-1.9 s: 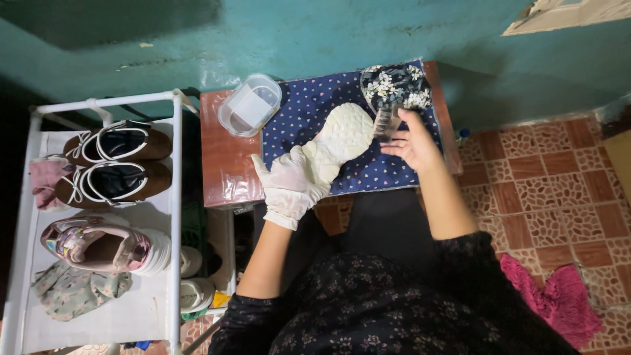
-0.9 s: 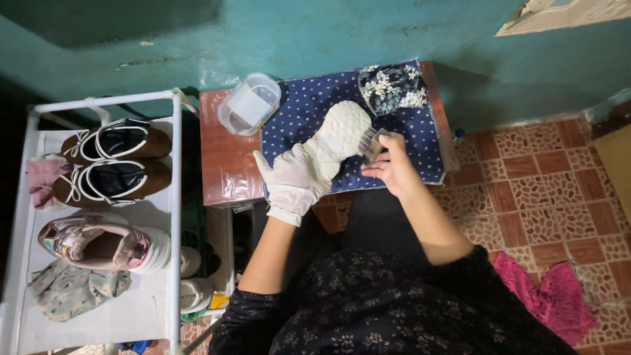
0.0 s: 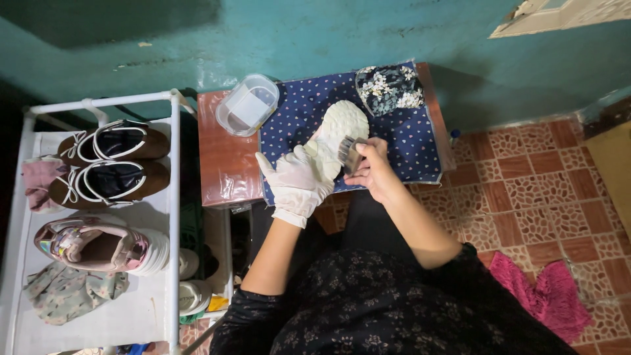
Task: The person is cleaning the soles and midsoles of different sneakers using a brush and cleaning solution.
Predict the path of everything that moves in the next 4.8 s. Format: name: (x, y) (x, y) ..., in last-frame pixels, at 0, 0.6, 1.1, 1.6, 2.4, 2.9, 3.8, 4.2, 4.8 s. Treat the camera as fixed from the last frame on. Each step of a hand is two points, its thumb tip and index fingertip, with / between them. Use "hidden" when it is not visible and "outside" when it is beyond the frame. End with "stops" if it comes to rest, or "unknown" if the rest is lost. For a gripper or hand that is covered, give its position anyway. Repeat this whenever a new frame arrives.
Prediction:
gray-brown scrub brush: (353, 154) (390, 123) (344, 136) (335, 147) (341, 131) (337, 146) (331, 145) (332, 141) (335, 135)
left hand: (314, 165)/(308, 157) (303, 161)/(302, 157) (307, 158)/(303, 158) (315, 159)/(305, 160) (312, 157)/(305, 159) (303, 151)/(303, 158) stops
right hand: (359, 142)/(365, 141) (389, 126)/(404, 98) (331, 157)/(345, 108) (326, 173)/(336, 125) (329, 158)/(346, 105) (325, 175)/(329, 134) (326, 163)/(308, 144) (325, 163)/(308, 140) (322, 156)/(336, 110)

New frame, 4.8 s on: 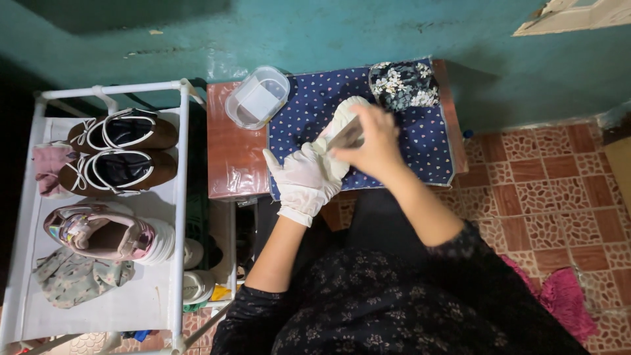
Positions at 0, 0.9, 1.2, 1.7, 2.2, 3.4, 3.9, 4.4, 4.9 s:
gray-brown scrub brush: (346, 134) (355, 113) (356, 110) (348, 111) (353, 103) (372, 116) (368, 115) (353, 118) (356, 130)
left hand: (312, 151)/(312, 160) (311, 156)/(312, 158) (310, 156)/(312, 158) (309, 153)/(312, 155) (315, 154)/(312, 158) (319, 155)/(316, 157) (318, 155)/(315, 156) (327, 163)/(315, 157) (327, 167)/(315, 156)
right hand: (332, 155)/(349, 109) (343, 134)/(359, 90) (344, 128)/(361, 86) (333, 127)/(346, 91) (337, 119)/(356, 80) (353, 134)/(377, 97) (354, 133)/(375, 98) (338, 138)/(359, 98) (337, 154)/(360, 106)

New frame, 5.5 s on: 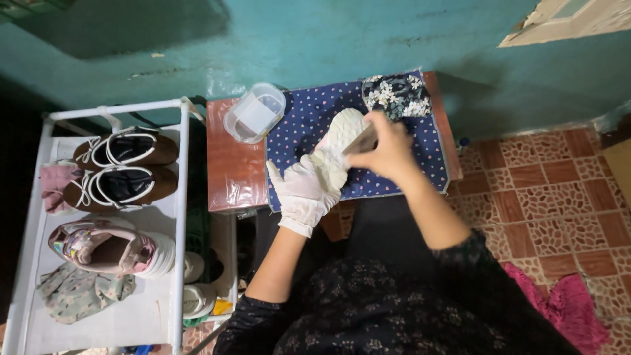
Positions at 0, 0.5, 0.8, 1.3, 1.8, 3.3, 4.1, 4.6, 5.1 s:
gray-brown scrub brush: (361, 141) (355, 153) (409, 106) (363, 141) (368, 139) (324, 165) (349, 158) (353, 151) (335, 144)
left hand: (320, 168)/(312, 170) (315, 170)/(312, 170) (313, 164)/(311, 170) (310, 164)/(311, 169) (317, 170)/(308, 163) (302, 147)/(313, 146) (287, 159)/(308, 155) (278, 159)/(304, 151) (341, 185)/(317, 143)
right hand: (346, 164)/(366, 122) (343, 176)/(357, 133) (392, 118)/(426, 87) (353, 165)/(370, 122) (355, 158)/(377, 123) (313, 182)/(331, 135) (335, 188)/(352, 141) (339, 179)/(356, 138) (317, 166)/(338, 125)

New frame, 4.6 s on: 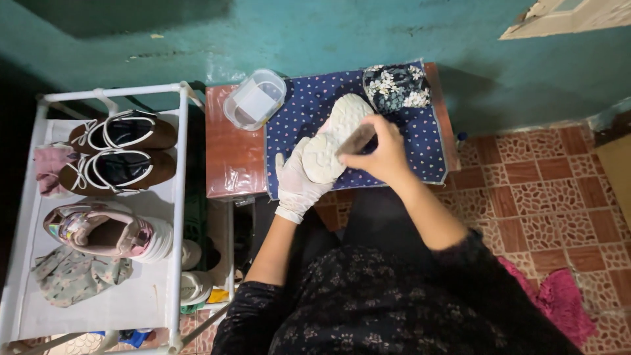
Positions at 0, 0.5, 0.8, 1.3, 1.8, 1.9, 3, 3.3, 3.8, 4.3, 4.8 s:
gray-brown scrub brush: (356, 140) (337, 133) (329, 123) (339, 124) (341, 152) (352, 137) (366, 134) (379, 119) (358, 122) (352, 95) (347, 97)
left hand: (280, 148)/(306, 140) (343, 174)/(320, 131) (344, 174)/(320, 133) (345, 171)/(319, 132) (342, 168)/(315, 132) (341, 167)/(314, 131) (340, 160)/(311, 129) stops
right hand: (341, 168)/(359, 127) (320, 154)/(342, 114) (309, 144)/(333, 106) (321, 148)/(343, 109) (331, 173)/(345, 130) (340, 160)/(360, 120) (355, 153)/(376, 113) (363, 138)/(388, 103) (346, 133)/(369, 104) (343, 101)/(362, 78) (337, 103)/(357, 74)

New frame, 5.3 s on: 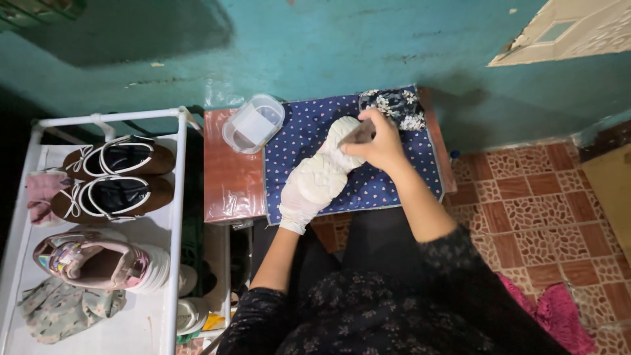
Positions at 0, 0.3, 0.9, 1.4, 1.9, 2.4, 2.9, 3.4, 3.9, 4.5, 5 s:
pink sneaker with white sole: hidden hidden (328, 163) (359, 166) (372, 164) (378, 164) (366, 173) (350, 182) (348, 179) (340, 176) (342, 175)
gray-brown scrub brush: (357, 134) (373, 146) (377, 145) (391, 147) (403, 140) (407, 138) (391, 151) (372, 151) (382, 138) (364, 148) (376, 139)
right hand: (345, 148)/(362, 117) (360, 157)/(378, 128) (368, 161)/(398, 129) (378, 155)/(404, 131) (383, 161)/(424, 127) (379, 168)/(425, 132) (375, 172)/(415, 133) (366, 165)/(396, 130) (366, 150)/(395, 121) (355, 157)/(381, 125) (357, 151)/(384, 124)

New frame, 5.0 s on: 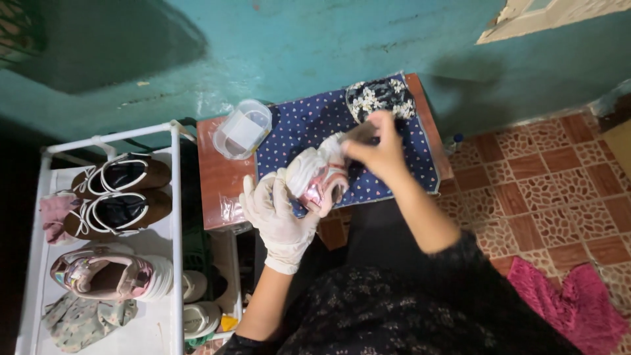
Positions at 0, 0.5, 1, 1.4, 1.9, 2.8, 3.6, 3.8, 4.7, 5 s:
pink sneaker with white sole: (320, 175) (312, 173) (309, 177) (311, 176) (307, 180) (319, 183) (320, 178) (320, 177) (312, 177) (312, 177)
gray-brown scrub brush: (359, 134) (358, 129) (360, 131) (358, 136) (355, 140) (350, 142) (348, 146) (362, 141) (353, 154) (369, 142)
left hand: (311, 202)/(285, 171) (311, 201)/(270, 180) (309, 201)/(263, 187) (315, 200)/(266, 185) (306, 203)/(263, 186) (313, 208)/(282, 184) (317, 200)/(284, 175) (323, 199)/(285, 174) (316, 200)/(276, 175) (317, 200)/(274, 176)
right hand: (341, 148)/(366, 118) (343, 136)/(369, 113) (344, 136)/(369, 116) (345, 143)/(369, 120) (343, 147)/(367, 122) (344, 151)/(370, 120) (342, 158)/(364, 124) (346, 154)/(369, 123) (345, 166)/(368, 137) (356, 153)/(384, 128)

